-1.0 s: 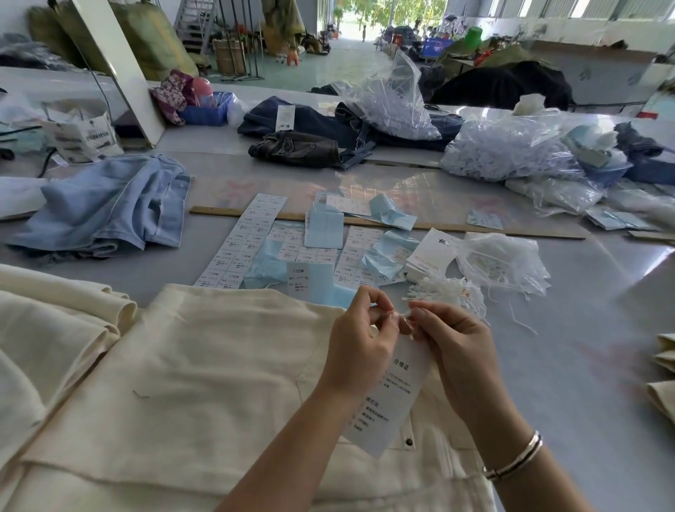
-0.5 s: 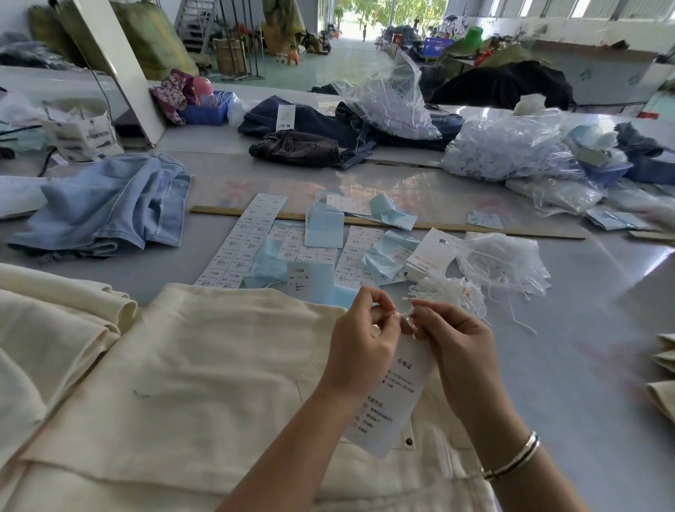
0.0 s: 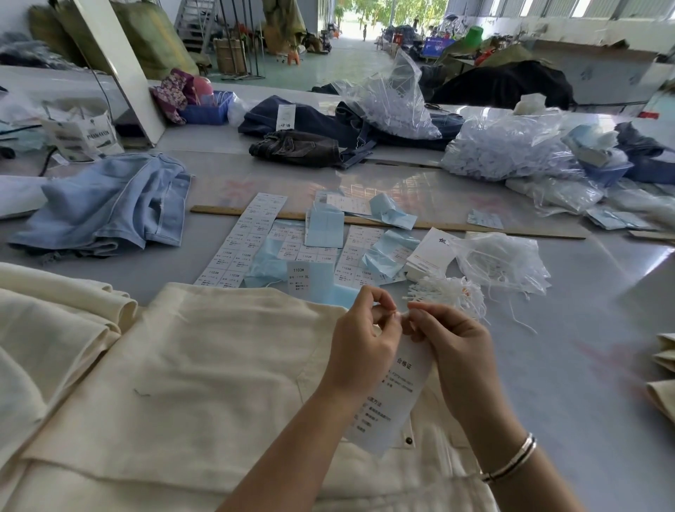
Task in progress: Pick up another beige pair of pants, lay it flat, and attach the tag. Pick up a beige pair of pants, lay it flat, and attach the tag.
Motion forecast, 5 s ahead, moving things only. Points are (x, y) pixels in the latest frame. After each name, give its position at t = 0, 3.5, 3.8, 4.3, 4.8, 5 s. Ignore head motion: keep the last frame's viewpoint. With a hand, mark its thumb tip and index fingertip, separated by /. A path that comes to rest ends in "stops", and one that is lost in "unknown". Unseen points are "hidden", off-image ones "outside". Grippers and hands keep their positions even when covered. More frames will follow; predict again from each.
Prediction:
beige pants: (47, 343) hidden (202, 393) (197, 371) (230, 297) (272, 333)

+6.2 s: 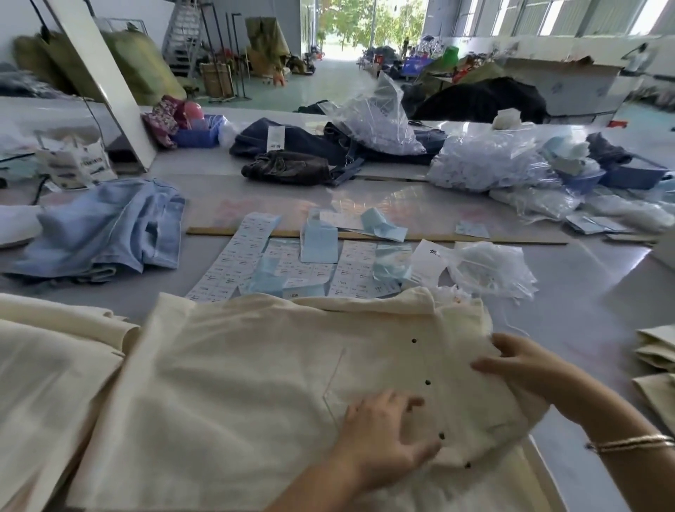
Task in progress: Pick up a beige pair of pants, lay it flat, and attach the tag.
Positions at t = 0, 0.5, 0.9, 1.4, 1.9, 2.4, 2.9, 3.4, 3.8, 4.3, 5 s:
beige pants: (295, 396) (265, 390) (265, 395) (263, 398) (259, 398) (280, 397) (275, 367) stops
white hang tag: hidden hidden hidden hidden hidden hidden (425, 261) (425, 254) (420, 254) (360, 287) (408, 253)
left hand: (439, 431)/(425, 394) (336, 369)/(355, 373) (354, 359)/(355, 351) (353, 387)/(358, 371) (332, 398)/(361, 385) (384, 360)/(405, 364) (396, 432)/(398, 392) (366, 392)/(377, 385) (366, 387)/(376, 382) (323, 302)/(343, 311) (318, 301)/(340, 316)
right hand: (468, 366)/(467, 358) (360, 370)/(375, 359) (360, 377)/(368, 368) (344, 385)/(343, 386) (357, 375)/(355, 381) (487, 371)/(479, 380) (452, 282)/(450, 282) (412, 270)/(415, 277) (410, 273)/(416, 282) (372, 273)/(377, 272) (384, 266)/(384, 263)

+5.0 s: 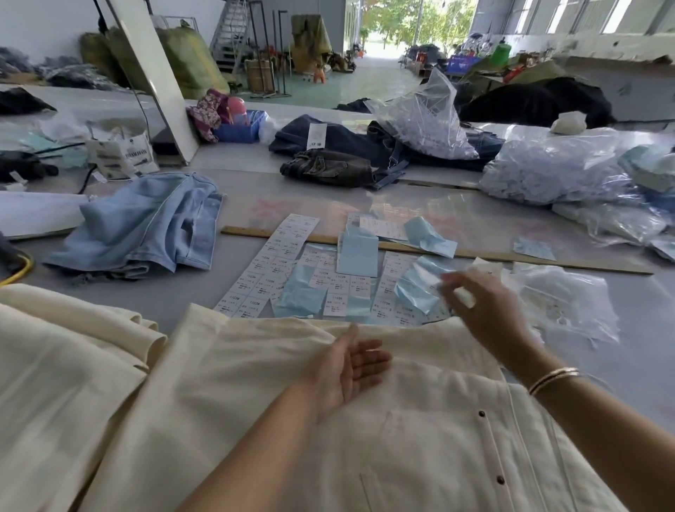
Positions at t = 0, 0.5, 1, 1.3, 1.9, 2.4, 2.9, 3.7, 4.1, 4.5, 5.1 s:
white hang tag: (472, 280) (339, 380) (340, 386) (341, 383) (341, 382) (342, 382) (339, 371) (356, 377) (355, 378) (354, 381) (387, 409)
small white sticker label: hidden hidden hidden hidden hidden hidden (389, 241) (364, 385) (362, 387) (360, 391) hidden
left hand: (359, 324)/(384, 345) (335, 338)/(324, 339) (337, 339)/(336, 319) (336, 341)/(335, 321) (337, 340)/(336, 319) (339, 340)/(337, 319) (330, 328)/(325, 336) (340, 352)/(355, 356) (363, 363)/(360, 353) (361, 365)/(365, 361) (378, 402)/(379, 382)
right hand: (440, 291)/(441, 288) (342, 311)/(337, 300) (336, 306)/(341, 312) (337, 310)/(341, 312) (343, 308)/(347, 313) (346, 310)/(346, 314) (400, 244)/(397, 249) (385, 395)/(372, 384) (375, 404)/(365, 397) (369, 419)/(357, 410) (510, 330)/(510, 324)

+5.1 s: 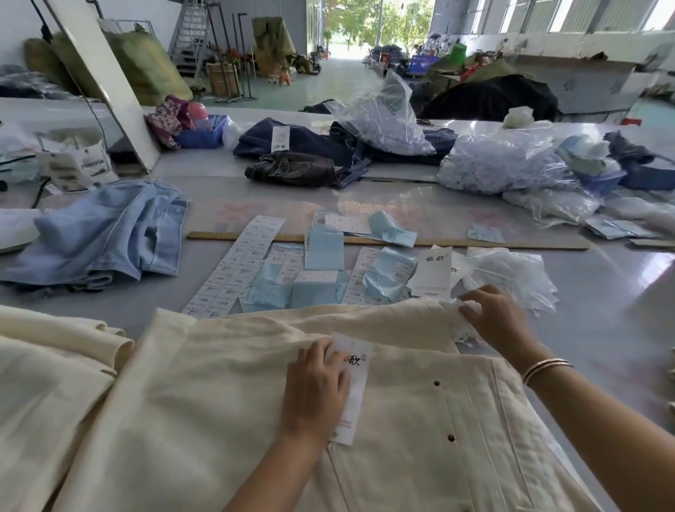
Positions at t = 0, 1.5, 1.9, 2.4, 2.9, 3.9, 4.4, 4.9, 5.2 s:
white hang tag: (352, 389) (349, 399) (343, 408) (349, 351) (361, 372) (363, 379) (351, 419) (349, 411) (361, 419)
white tag string: (464, 306) (383, 375) (364, 366) (387, 349) (377, 361) (383, 357) (367, 363) (347, 355) (407, 340)
left hand: (344, 384)/(344, 365) (362, 378)/(362, 366) (362, 353)/(355, 350) (351, 356)/(352, 339) (353, 380)/(375, 352) (358, 380)/(377, 350) (362, 372)/(377, 358) (346, 350)/(351, 346) (404, 336)/(406, 323)
right hand: (462, 307)/(462, 302) (419, 354)/(399, 330) (357, 365)/(349, 368) (393, 349)/(381, 348) (381, 364)/(376, 368) (384, 366)/(378, 364) (372, 367)/(362, 356) (377, 368)/(374, 342) (419, 345)/(411, 334)

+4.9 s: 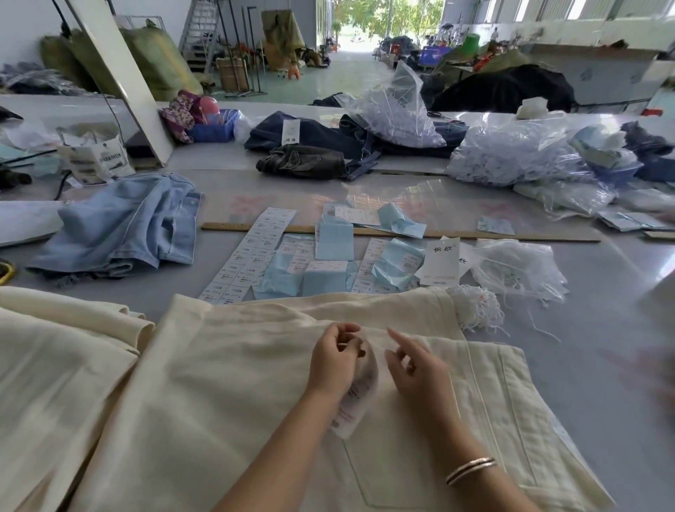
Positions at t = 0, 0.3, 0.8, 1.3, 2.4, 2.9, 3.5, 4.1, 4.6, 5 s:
beige pants: (290, 401) (290, 401) (290, 401) (309, 388) (314, 397) (313, 396) (328, 404) stops
white hang tag: (359, 393) (370, 399) (466, 364) (469, 403) (452, 410) (465, 395) (473, 398) (471, 392) (472, 410) (463, 402)
small white sticker label: hidden (370, 396) (459, 367) hidden hidden (452, 397) hidden hidden hidden hidden
white tag string: (356, 340) (416, 326) (505, 333) (499, 348) (479, 346) (491, 352) (503, 332) (490, 318) (480, 321) (467, 326)
left hand: (356, 336)/(360, 331) (413, 322)/(414, 309) (451, 331)/(455, 324) (461, 380)/(480, 340) (469, 345)/(476, 343) (441, 330)/(453, 342) (481, 335)/(487, 326) (472, 318)/(478, 315) (462, 327)/(464, 324) (450, 332)/(453, 333)
right hand: (386, 353)/(383, 327) (427, 330)/(420, 319) (510, 315)/(504, 319) (497, 356)/(503, 361) (483, 357)/(484, 362) (503, 359)/(501, 345) (516, 335)/(522, 313) (516, 320)/(506, 298) (498, 320)/(503, 307) (482, 328)/(484, 311)

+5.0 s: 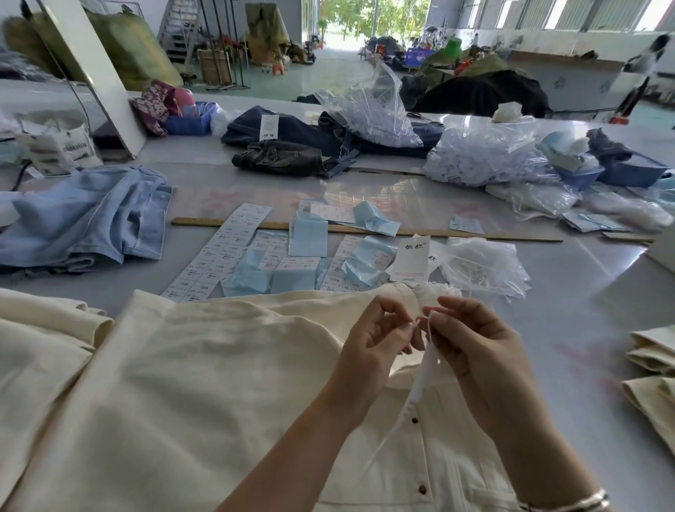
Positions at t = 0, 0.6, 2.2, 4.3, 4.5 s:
beige pants: (280, 401) (280, 401) (252, 421) hidden hidden
white hang tag: (415, 393) (407, 392) (434, 392) hidden hidden
left hand: (409, 326)/(409, 327) (414, 329)/(414, 330) (94, 422)/(56, 410) unknown
right hand: (435, 321)/(437, 305) (434, 324)/(439, 318) (250, 383)/(223, 382) unknown

